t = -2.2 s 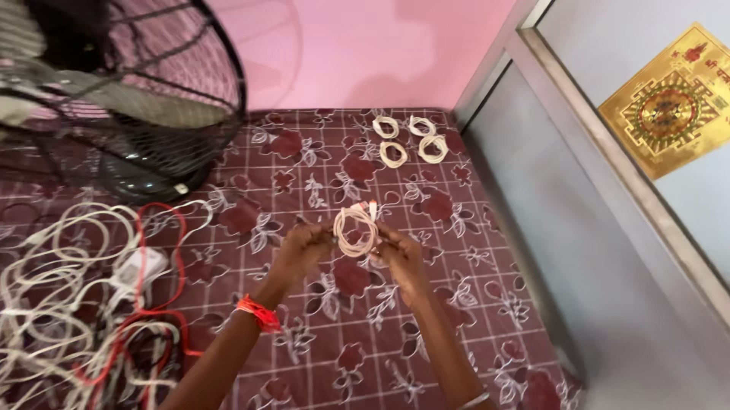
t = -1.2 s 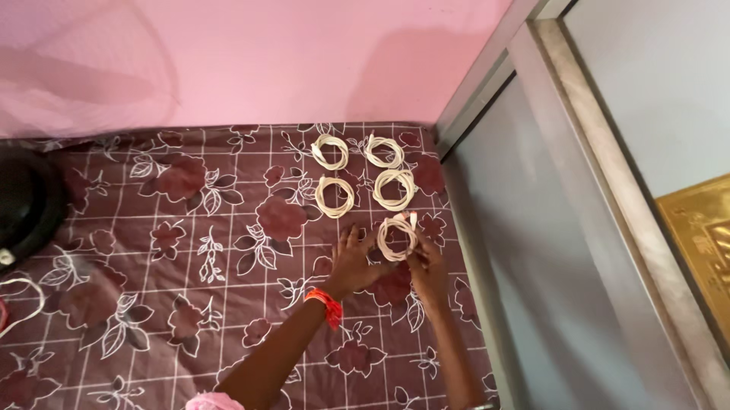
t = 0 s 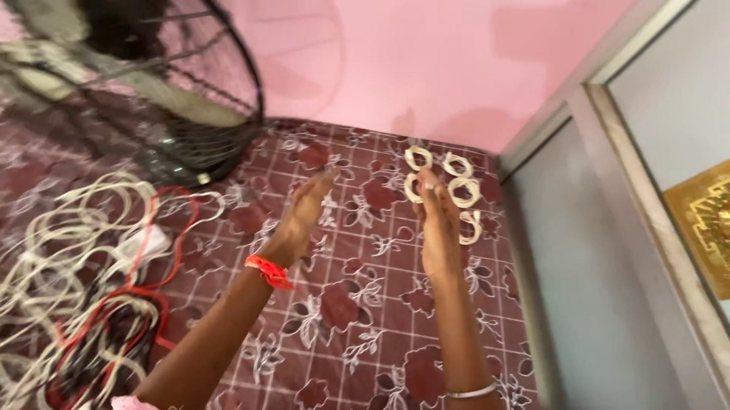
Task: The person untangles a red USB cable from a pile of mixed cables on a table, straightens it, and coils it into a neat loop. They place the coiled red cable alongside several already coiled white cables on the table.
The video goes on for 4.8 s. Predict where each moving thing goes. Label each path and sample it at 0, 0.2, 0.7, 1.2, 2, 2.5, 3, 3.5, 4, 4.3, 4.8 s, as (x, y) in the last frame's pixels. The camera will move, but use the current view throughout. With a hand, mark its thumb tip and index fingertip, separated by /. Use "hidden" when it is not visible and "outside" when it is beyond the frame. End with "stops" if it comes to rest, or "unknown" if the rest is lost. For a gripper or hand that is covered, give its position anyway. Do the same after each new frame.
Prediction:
red USB cable: (160, 262) (160, 262) (160, 262) (160, 262) (166, 275) (84, 292) (24, 308) (2, 326) (40, 329) (11, 246) (69, 294)
left hand: (327, 179)/(331, 176) (262, 158)/(266, 143) outside/(15, 160) outside (19, 248)/(48, 241) (6, 245)/(13, 232) outside outside outside outside outside
right hand: (428, 183)/(424, 170) (387, 173)/(385, 153) (157, 209)/(184, 174) (38, 228)/(82, 208) (88, 309)/(83, 298) (19, 257)/(19, 249) outside outside outside outside/(3, 273) outside/(1, 293)

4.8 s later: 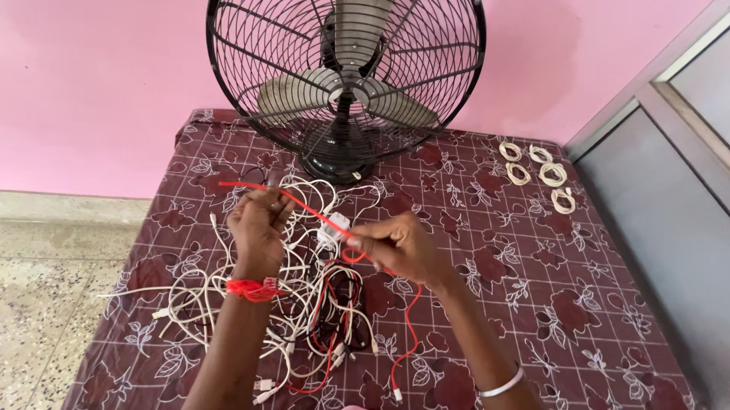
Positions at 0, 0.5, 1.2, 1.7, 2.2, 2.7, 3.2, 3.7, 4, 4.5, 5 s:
red USB cable: (356, 251) (404, 246) (413, 234) (441, 214) (386, 202) (364, 204) (357, 213) (350, 212) (336, 212) (303, 199) (270, 191)
left hand: (273, 189)/(268, 193) (306, 186)/(321, 186) (312, 194)/(323, 189) (311, 190)/(318, 180) (266, 197)/(264, 177) (306, 196)/(310, 196) (319, 203)/(324, 194) (310, 201)/(313, 200) (322, 208)/(323, 208) (263, 188)/(269, 195) (307, 192)/(319, 189)
right hand: (358, 244)/(348, 241) (373, 228)/(360, 219) (378, 218)/(365, 210) (370, 207)/(359, 199) (397, 204)/(389, 197) (378, 212)/(369, 206) (372, 218)/(362, 208) (385, 218)/(376, 212) (371, 225)/(364, 214) (383, 223)/(376, 216) (376, 219)/(367, 210)

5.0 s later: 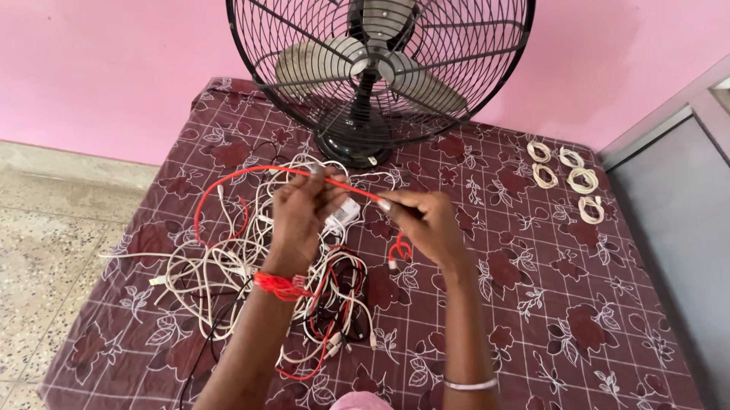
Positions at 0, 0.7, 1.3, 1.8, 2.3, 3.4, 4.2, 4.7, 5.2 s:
red USB cable: (279, 169) (249, 166) (242, 196) (261, 237) (283, 247) (234, 227) (236, 232) (213, 233) (256, 241)
left hand: (317, 173)/(330, 171) (351, 180)/(359, 181) (334, 188)/(341, 183) (317, 187)/(326, 180) (323, 195)/(338, 187) (324, 178)/(322, 174) (343, 186)/(334, 179) (328, 177)/(308, 166) (341, 180)/(333, 170)
right hand: (386, 209)/(378, 198) (385, 211)/(378, 203) (399, 196)/(395, 187) (378, 219)/(371, 210) (378, 209)/(370, 198) (383, 206)/(376, 200) (385, 203)/(380, 196) (384, 208)/(374, 197) (387, 201)/(382, 187)

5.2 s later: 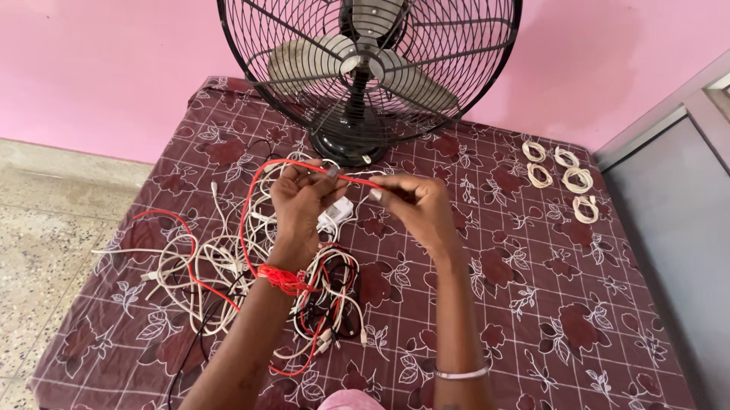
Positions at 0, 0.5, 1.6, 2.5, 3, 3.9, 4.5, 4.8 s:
red USB cable: (243, 233) (281, 174) (299, 181) (248, 293) (270, 220) (241, 230) (299, 300) (298, 298)
left hand: (330, 175)/(322, 164) (322, 170)/(314, 162) (343, 183)/(343, 178) (354, 173)/(363, 159) (351, 174)/(349, 174) (329, 176)/(331, 173) (322, 190)/(335, 183) (313, 186)/(294, 197)
right hand: (375, 195)/(370, 182) (371, 207)/(369, 191) (375, 195)/(377, 187) (391, 172)/(393, 157) (407, 169)/(409, 154) (435, 175)/(436, 161) (457, 177)/(458, 165) (463, 179)/(468, 167)

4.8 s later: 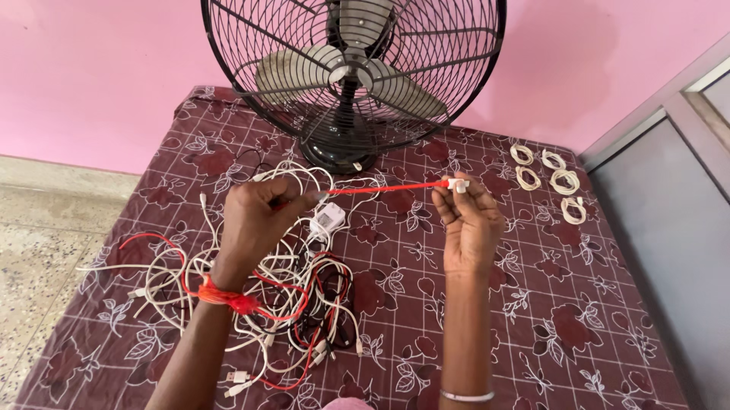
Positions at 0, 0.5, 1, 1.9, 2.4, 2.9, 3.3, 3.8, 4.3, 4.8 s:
red USB cable: (299, 310) (305, 304) (305, 309) (295, 303) (296, 293) (296, 263) (237, 274) (228, 239) (228, 229) (224, 208)
left hand: (310, 197)/(291, 208) (312, 208)/(323, 197) (340, 220)/(351, 212) (344, 228)/(355, 228) (337, 211)/(343, 209) (344, 211)/(351, 206) (329, 183)/(323, 191) (324, 193)/(330, 183) (323, 190)/(329, 179) (319, 186)/(319, 180)
right hand: (460, 185)/(464, 173) (456, 179)/(460, 170) (400, 186)/(406, 179) (406, 182)/(410, 170) (419, 183)/(425, 169) (397, 181)/(400, 171) (397, 184)/(396, 170) (402, 181)/(394, 188) (373, 191)/(360, 199) (375, 206)/(375, 211)

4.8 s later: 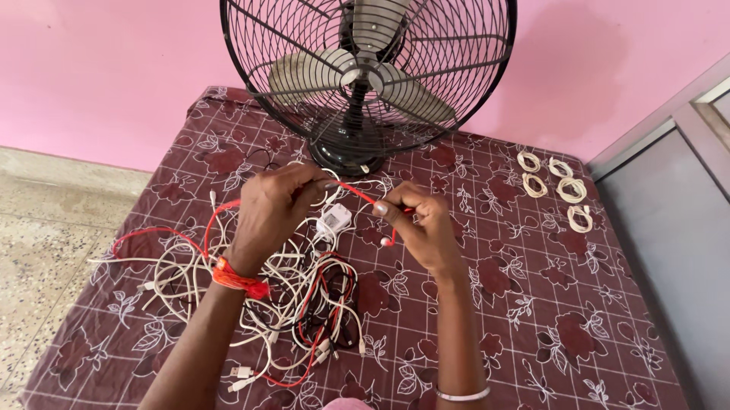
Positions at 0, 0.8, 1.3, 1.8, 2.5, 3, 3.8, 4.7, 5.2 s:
red USB cable: (230, 205) (328, 190) (315, 176) (296, 173) (278, 160) (257, 156) (264, 157) (299, 179) (309, 169)
left hand: (323, 186)/(324, 181) (309, 196)/(317, 191) (296, 176)/(302, 177) (268, 173)/(276, 168) (289, 181)/(286, 191) (293, 164)/(302, 158) (294, 161)/(299, 152) (279, 167)/(275, 169) (251, 151)/(267, 149)
right hand: (378, 209)/(377, 213) (386, 189)/(378, 181) (344, 188)/(335, 177) (344, 181)/(340, 176) (328, 174)/(323, 166) (339, 191)/(332, 180) (326, 177)/(324, 174) (338, 199)/(330, 194) (340, 182)/(327, 171)

